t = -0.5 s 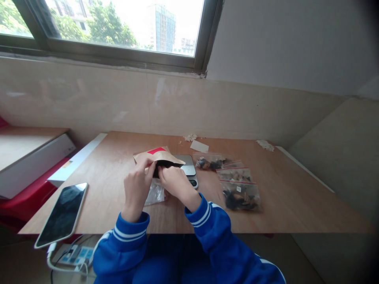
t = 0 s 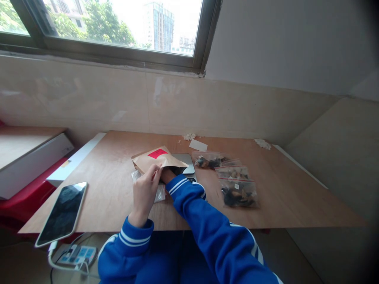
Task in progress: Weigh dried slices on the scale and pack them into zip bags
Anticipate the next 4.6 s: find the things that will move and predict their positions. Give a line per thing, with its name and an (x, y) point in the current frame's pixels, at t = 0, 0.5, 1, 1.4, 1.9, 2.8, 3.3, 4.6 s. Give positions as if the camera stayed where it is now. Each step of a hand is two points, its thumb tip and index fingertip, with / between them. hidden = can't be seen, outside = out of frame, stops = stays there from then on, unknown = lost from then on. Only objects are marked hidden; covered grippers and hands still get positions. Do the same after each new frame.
bunch of dried slices: hidden hidden (168, 169) (190, 157) (178, 163) (176, 167) (175, 167) (183, 162)
left hand: (160, 171)/(160, 174) (157, 167)/(157, 169) (156, 159)/(156, 160) (151, 154)/(150, 154) (148, 154)/(148, 155) (149, 156)/(148, 155) (150, 157)/(149, 156) (147, 173)/(146, 171)
right hand: (151, 170)/(149, 171) (150, 162)/(148, 163) (171, 168)/(163, 169) (191, 160)/(192, 156) (181, 162)/(179, 158) (176, 165)/(173, 162) (173, 164)/(171, 161) (142, 168)/(142, 164)

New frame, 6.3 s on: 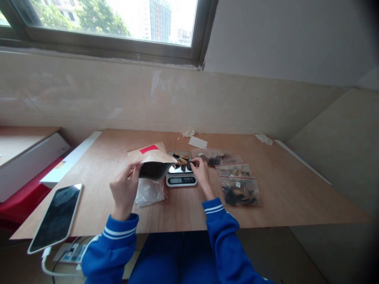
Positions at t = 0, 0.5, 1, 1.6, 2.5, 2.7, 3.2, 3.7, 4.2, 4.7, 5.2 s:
left hand: (139, 165)/(139, 163) (142, 169)/(142, 166) (143, 178)/(144, 174) (143, 175)/(142, 172) (146, 170)/(145, 167) (147, 170)/(147, 167) (147, 169)/(148, 167) (142, 156)/(141, 155) (140, 149)/(140, 149) stops
right hand: (192, 164)/(193, 161) (160, 182)/(149, 174) (142, 171)/(140, 165) (145, 175)/(140, 167) (160, 177)/(153, 179) (163, 177)/(158, 179) (163, 175)/(156, 169) (176, 167)/(175, 165) (177, 170)/(173, 168) (183, 161)/(180, 161) (195, 159)/(193, 159)

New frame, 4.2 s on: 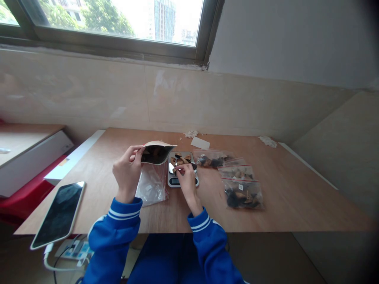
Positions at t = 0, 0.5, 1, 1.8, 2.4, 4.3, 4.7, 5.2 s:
brown paper pouch with red label: (156, 152) (156, 153) (155, 154) (157, 155) (149, 144) (154, 162) (154, 160) (153, 153)
left hand: (142, 149)/(142, 148) (142, 150)/(142, 150) (142, 152)/(142, 151) (143, 152)/(143, 151) (130, 128)/(129, 127) (153, 176)/(152, 178) (150, 172)/(148, 173) (138, 150)/(138, 149)
right hand: (179, 170)/(175, 169) (185, 162)/(182, 162) (197, 160)/(195, 159) (199, 154)/(197, 156) (203, 168)/(201, 168) unknown

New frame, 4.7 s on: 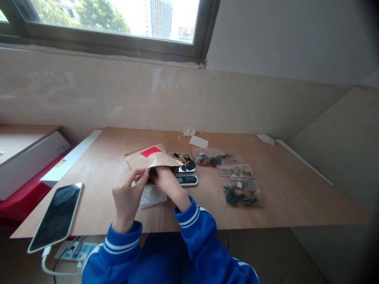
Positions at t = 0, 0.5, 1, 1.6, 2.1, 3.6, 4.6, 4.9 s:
brown paper pouch with red label: (152, 159) (152, 152) (144, 143) (142, 139) (142, 138) (140, 138) stops
small dark dried slice: hidden hidden (197, 159) (190, 152) (192, 156) (194, 154) (202, 178) (203, 179)
left hand: (148, 172)/(147, 173) (136, 149)/(136, 149) (98, 130)/(112, 129) (125, 147)/(126, 148) (125, 148)/(127, 148) (129, 149)/(125, 148) (169, 184)/(163, 185) (165, 185)/(163, 188)

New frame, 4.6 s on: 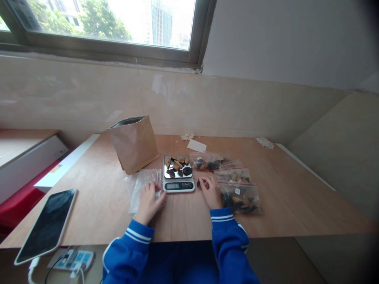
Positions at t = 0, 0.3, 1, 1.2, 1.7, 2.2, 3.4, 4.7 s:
clear zip bag: (146, 186) (146, 186) (146, 183) (149, 178) (166, 174) (155, 171) stops
left hand: (164, 190)/(159, 191) (161, 191)/(159, 194) (154, 190)/(153, 197) (159, 192)/(159, 200) (150, 178)/(150, 186) (152, 167)/(152, 174) (150, 169)/(153, 175) (153, 168)/(156, 171)
right hand: (200, 179)/(199, 180) (201, 180)/(199, 180) (203, 179)/(201, 176) (184, 185)/(181, 182) (185, 185)/(184, 182) (188, 175)/(184, 170) (178, 178)/(173, 176) (176, 167)/(177, 161)

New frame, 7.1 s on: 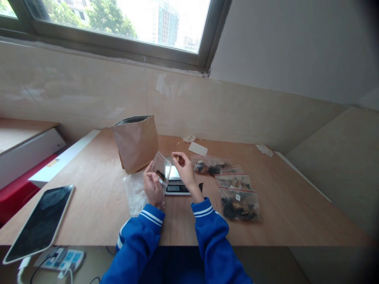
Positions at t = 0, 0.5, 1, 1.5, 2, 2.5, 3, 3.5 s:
clear zip bag: hidden (159, 172) (160, 171) (177, 188) (177, 192) stops
bunch of dried slices: (179, 161) (159, 164) (160, 169) (177, 191) (177, 196) stops
right hand: (174, 159)/(171, 155) (160, 163)/(154, 153) (161, 189)/(168, 169) (195, 178)/(185, 177) (197, 181)/(194, 180) (201, 181)/(195, 183) (199, 182)/(195, 183) (195, 182)/(193, 181)

